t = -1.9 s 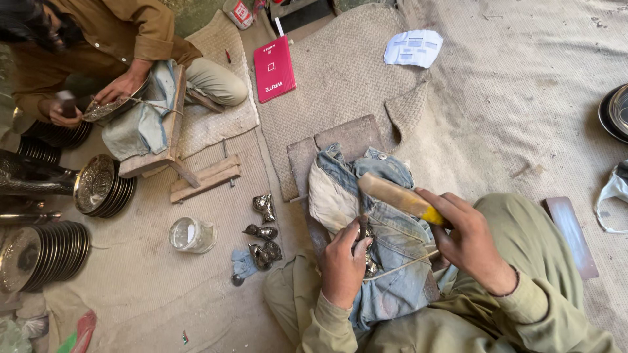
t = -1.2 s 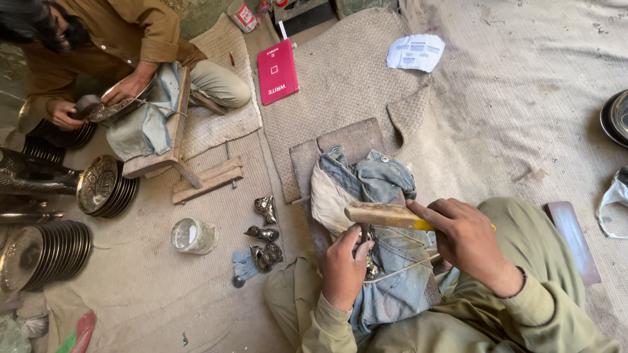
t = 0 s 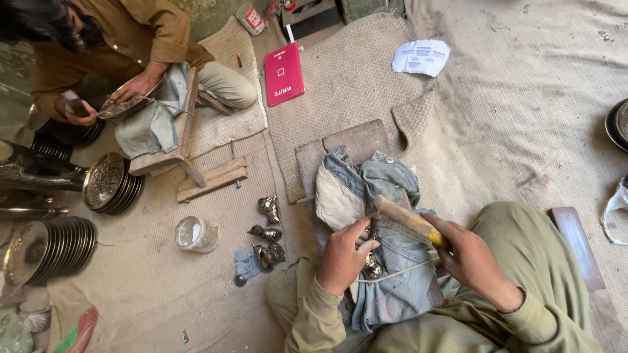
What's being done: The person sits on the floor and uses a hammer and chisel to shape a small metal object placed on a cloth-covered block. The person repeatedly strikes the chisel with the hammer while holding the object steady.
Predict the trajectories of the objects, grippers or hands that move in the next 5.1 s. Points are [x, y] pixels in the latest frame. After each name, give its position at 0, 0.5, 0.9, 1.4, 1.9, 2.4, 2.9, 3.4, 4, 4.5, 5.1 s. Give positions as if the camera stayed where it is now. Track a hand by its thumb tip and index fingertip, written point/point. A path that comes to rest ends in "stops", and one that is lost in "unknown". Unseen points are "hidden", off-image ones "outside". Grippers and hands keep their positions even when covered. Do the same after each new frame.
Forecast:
wooden striking stick with yellow handle: [425, 229] [455, 210] [443, 213] [439, 222] [445, 215] [440, 222] [443, 228] [427, 223] [417, 208] [414, 200] [413, 210]
small metal chisel: [373, 228] [376, 224] [376, 223] [377, 224] [376, 224] [377, 224] [377, 230] [356, 237] stops
left hand: [378, 243]/[372, 218] [379, 240]/[372, 215] [379, 239]/[373, 212] [379, 239]/[375, 213] [380, 240]/[376, 212] [378, 240]/[377, 214] [381, 244]/[379, 218] [368, 241]/[357, 233] [367, 242]/[356, 229] stops
right hand: [442, 248]/[425, 211] [452, 234]/[444, 205] [450, 233]/[440, 202] [445, 233]/[441, 201] [447, 232]/[441, 204] [448, 234]/[443, 205] [452, 241]/[438, 211] [440, 229]/[412, 204] [434, 213]/[399, 190] [434, 217]/[401, 189] [428, 214]/[402, 191]

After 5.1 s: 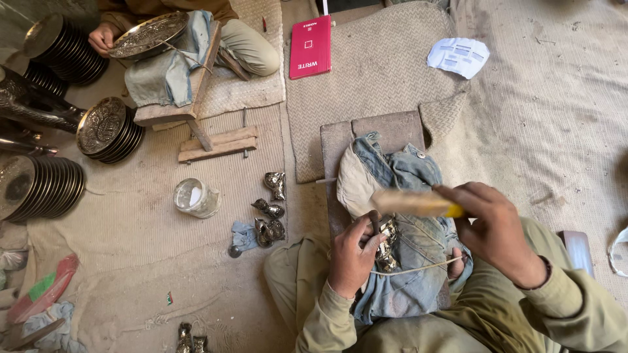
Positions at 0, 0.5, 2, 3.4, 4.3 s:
wooden striking stick with yellow handle: [444, 206] [450, 204] [414, 202] [425, 201] [427, 200]
small metal chisel: [375, 226] [377, 227] [361, 231] stops
left hand: [383, 234]/[376, 214] [385, 237]/[379, 217] [373, 235]/[361, 224] [374, 231]/[367, 230] [376, 230]/[365, 233]
right hand: [457, 213]/[437, 185] [465, 219]/[439, 186] [438, 211]/[405, 180] [442, 210]/[406, 183] [447, 209]/[414, 180]

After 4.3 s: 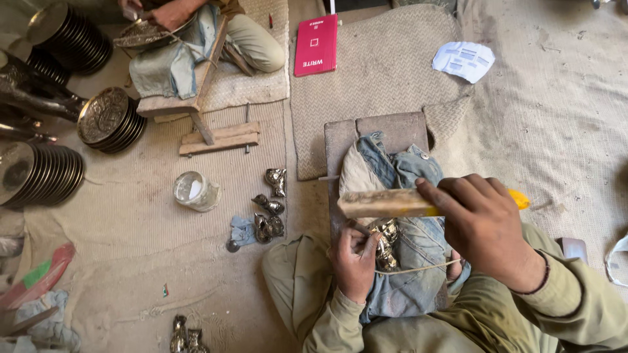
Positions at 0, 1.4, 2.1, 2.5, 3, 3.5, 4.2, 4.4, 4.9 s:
wooden striking stick with yellow handle: [430, 203] [453, 231] [473, 227] [462, 230] [477, 225] [470, 230] [490, 221] [481, 219] [471, 228]
small metal chisel: [362, 229] [402, 226] [402, 226] [401, 224] [401, 225] [398, 226] [397, 227] stops
left hand: [377, 233]/[366, 235] [404, 241]/[406, 214] [403, 239]/[405, 214] [402, 239]/[404, 215] [402, 240]/[401, 215] [399, 241]/[399, 219] [400, 241]/[395, 219] [400, 240]/[395, 223] [399, 242]/[395, 224]
right hand: [450, 212]/[418, 182] [448, 250]/[458, 239] [463, 245]/[465, 225] [459, 245]/[462, 227] [464, 241]/[465, 226] [476, 242]/[475, 225] [473, 240]/[473, 228] [481, 237]/[477, 219] [485, 237]/[475, 215]

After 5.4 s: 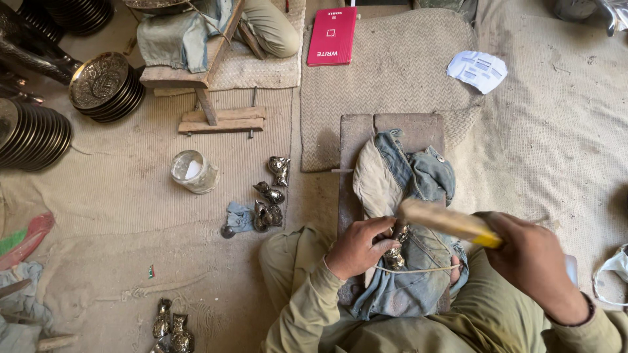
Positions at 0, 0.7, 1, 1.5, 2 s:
wooden striking stick with yellow handle: [476, 231] [476, 223] [466, 226] [466, 221] [461, 223]
small metal chisel: [396, 228] [398, 217] [392, 227] [387, 231] [382, 232]
left hand: [399, 243]/[395, 219] [396, 245]/[397, 225] [396, 243]/[394, 227] [393, 244]/[394, 231] [391, 247]/[389, 235]
right hand: [483, 239]/[478, 224] [486, 234]/[474, 214] [486, 234]/[474, 217] [485, 233]/[471, 212] [484, 234]/[470, 210]

